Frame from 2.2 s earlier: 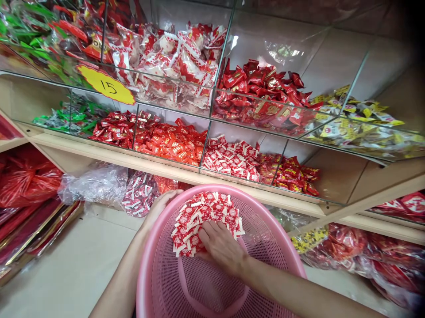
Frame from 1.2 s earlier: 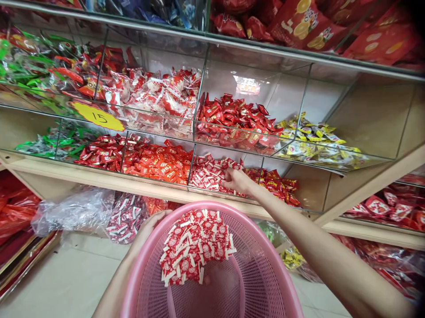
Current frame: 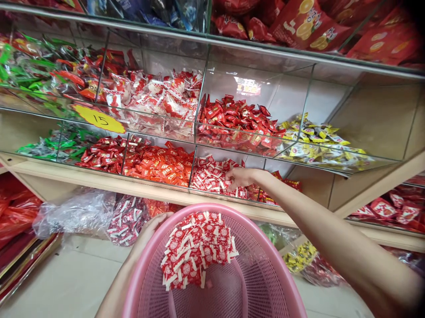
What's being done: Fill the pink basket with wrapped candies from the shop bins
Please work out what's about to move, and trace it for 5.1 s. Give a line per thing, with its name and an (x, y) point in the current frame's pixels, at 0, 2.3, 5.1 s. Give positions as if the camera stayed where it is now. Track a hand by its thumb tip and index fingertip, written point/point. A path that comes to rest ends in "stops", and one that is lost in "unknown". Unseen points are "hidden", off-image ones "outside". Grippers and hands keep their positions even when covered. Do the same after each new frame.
pink plastic mesh basket: (211, 270) hidden (217, 308)
right hand: (229, 192)/(229, 186) (225, 192)/(225, 190) (223, 281)/(220, 276)

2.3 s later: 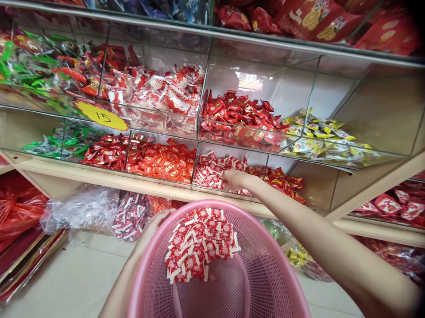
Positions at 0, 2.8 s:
right hand: (227, 189)/(227, 187) (226, 275)/(223, 270)

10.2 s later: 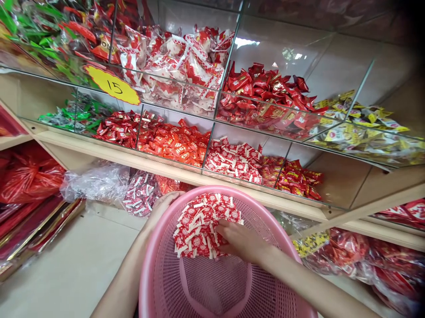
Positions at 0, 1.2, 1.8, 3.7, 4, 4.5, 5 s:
pink plastic mesh basket: (222, 262) (223, 264) (223, 264) (222, 255) (222, 252) (222, 250) (221, 246)
left hand: (178, 194)/(186, 194) (178, 196)/(184, 195) (178, 198)/(184, 196) (179, 192)/(180, 189) (179, 191)/(179, 188) (178, 192)/(180, 190) (178, 194)/(184, 193)
right hand: (221, 247)/(220, 240) (218, 239)/(217, 231) (229, 238)/(234, 235) (226, 166)/(230, 166) (219, 174)/(227, 174) (229, 172)/(225, 174) (221, 169)/(229, 175)

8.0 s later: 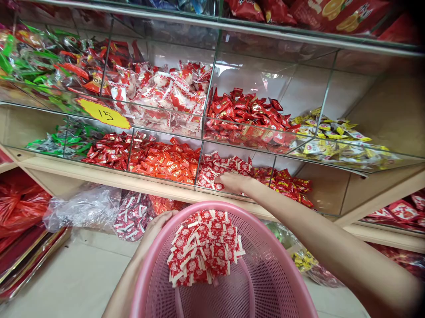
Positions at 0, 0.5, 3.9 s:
right hand: (223, 189)/(220, 188) (221, 190)/(221, 187) (211, 178)/(204, 170)

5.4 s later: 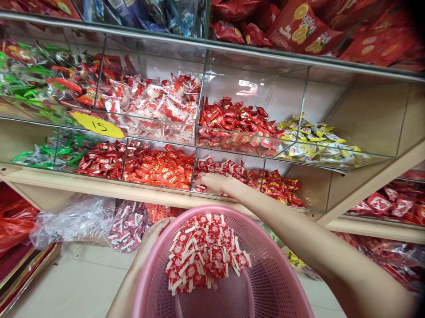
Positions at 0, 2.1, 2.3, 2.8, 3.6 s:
pink plastic mesh basket: (218, 273) (219, 288) (219, 288) (219, 288) (219, 284)
right hand: (205, 190)/(195, 188) (249, 247)/(247, 249) (247, 245)/(247, 239) (243, 240)/(246, 244) (251, 236)/(245, 235)

